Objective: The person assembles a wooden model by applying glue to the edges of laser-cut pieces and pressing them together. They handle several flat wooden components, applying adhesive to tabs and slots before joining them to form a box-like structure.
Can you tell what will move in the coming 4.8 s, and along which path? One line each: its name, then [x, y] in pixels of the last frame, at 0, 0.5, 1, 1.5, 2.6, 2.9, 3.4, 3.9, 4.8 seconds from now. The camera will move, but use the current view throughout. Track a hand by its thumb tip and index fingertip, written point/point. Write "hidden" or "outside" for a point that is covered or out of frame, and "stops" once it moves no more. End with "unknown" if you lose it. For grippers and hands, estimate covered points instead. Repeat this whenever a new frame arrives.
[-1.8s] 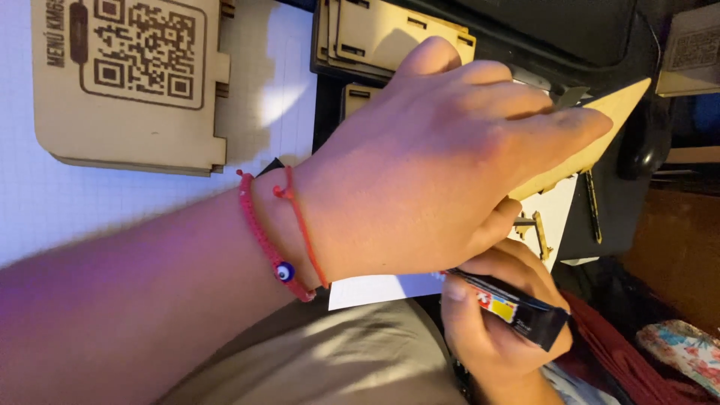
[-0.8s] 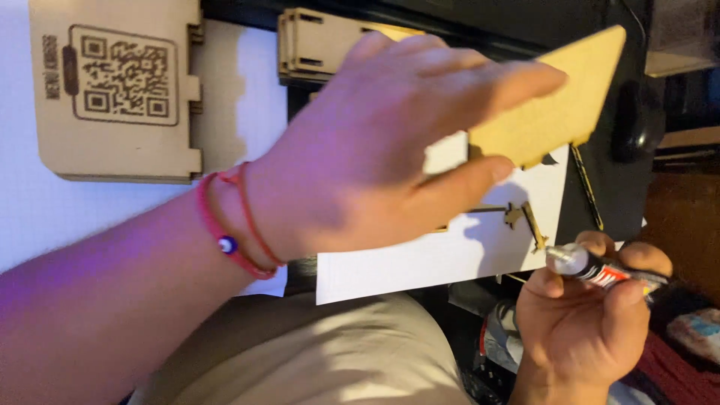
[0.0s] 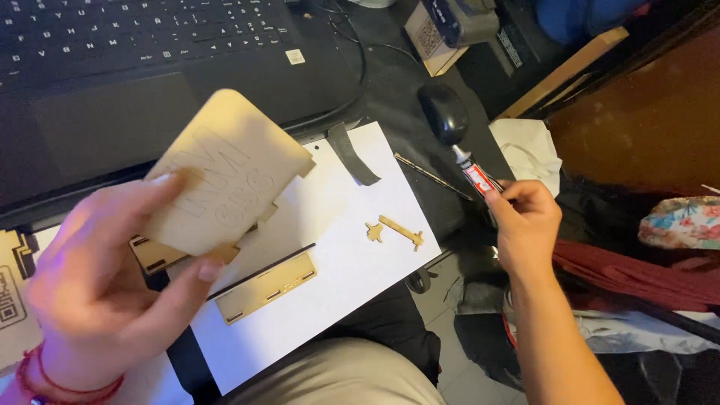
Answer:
engraved wooden panel with tabs: [225, 174] [235, 174] [265, 168] [264, 170] [259, 173] stops
Unipox glue tube: [479, 179] [457, 164] stops
small wooden stick: [402, 231] [402, 231] [396, 227] [435, 230] [310, 273] [300, 283] [314, 274] [327, 270] hidden
left hand: [214, 247]/[171, 188] [223, 250]/[181, 186] [251, 267]/[219, 176] [271, 266]/[226, 173] [266, 258]/[226, 176] [270, 257]/[225, 173] [271, 265]/[227, 172] [272, 265]/[227, 173] [263, 257]/[231, 176]
right hand: [492, 193]/[506, 200] [470, 179]/[481, 183] [410, 240]/[410, 225] [441, 233]/[444, 233] [335, 269]/[318, 272] [326, 276]/[305, 280] [340, 262]/[324, 272] [351, 261]/[337, 269] [300, 300]/[288, 296]

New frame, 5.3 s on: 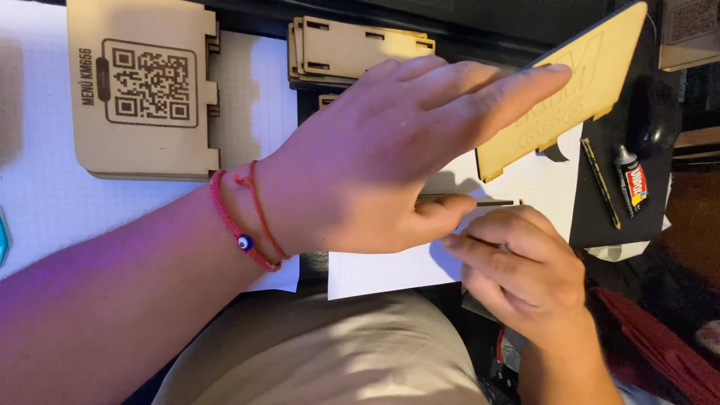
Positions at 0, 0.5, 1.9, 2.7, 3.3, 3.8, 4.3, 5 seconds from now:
engraved wooden panel with tabs: [562, 96] [560, 96] [575, 100] [560, 41] [364, 232] [439, 304] [507, 296] [459, 274]
small wooden stick: hidden hidden [433, 236] [598, 219] [529, 211] [574, 241] [548, 240] [548, 240]
left hand: [460, 191]/[549, 81] [449, 194]/[551, 78] [468, 198]/[553, 76] [417, 61]/[457, 16] [286, 273]/[274, 221] [372, 319]/[363, 247] [459, 286]/[486, 269] [413, 244]/[429, 256]
right hand: [453, 255]/[445, 246] [424, 254]/[416, 245] [465, 255]/[453, 246] [636, 240]/[624, 221] [564, 232]/[553, 221] [618, 264]/[620, 243] [528, 252]/[541, 245] [502, 237]/[508, 233]

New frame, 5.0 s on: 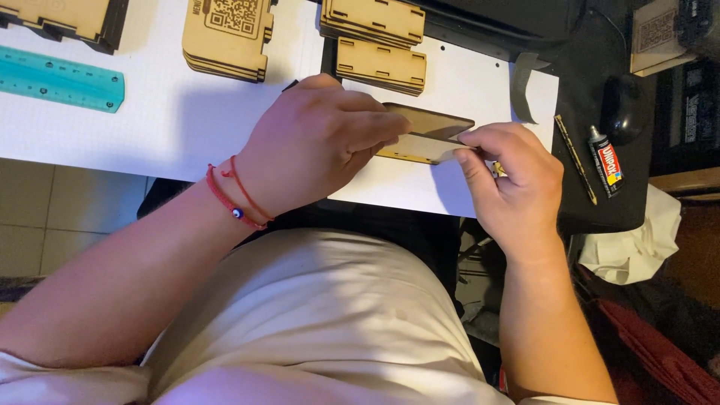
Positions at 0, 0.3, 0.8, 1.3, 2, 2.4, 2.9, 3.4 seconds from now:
left hand: [386, 127]/[396, 133] [387, 130]/[401, 131] [388, 133]/[404, 129] [384, 137]/[399, 132] [381, 134]/[403, 131] [373, 134]/[399, 136] [391, 138]/[398, 129] [400, 159]/[431, 130]
right hand: [460, 146]/[464, 142] [459, 146]/[462, 142] [458, 146]/[461, 141] [452, 149]/[448, 142] [450, 154]/[449, 149] [454, 150]/[453, 142] [486, 156]/[479, 124] [449, 180]/[445, 127]

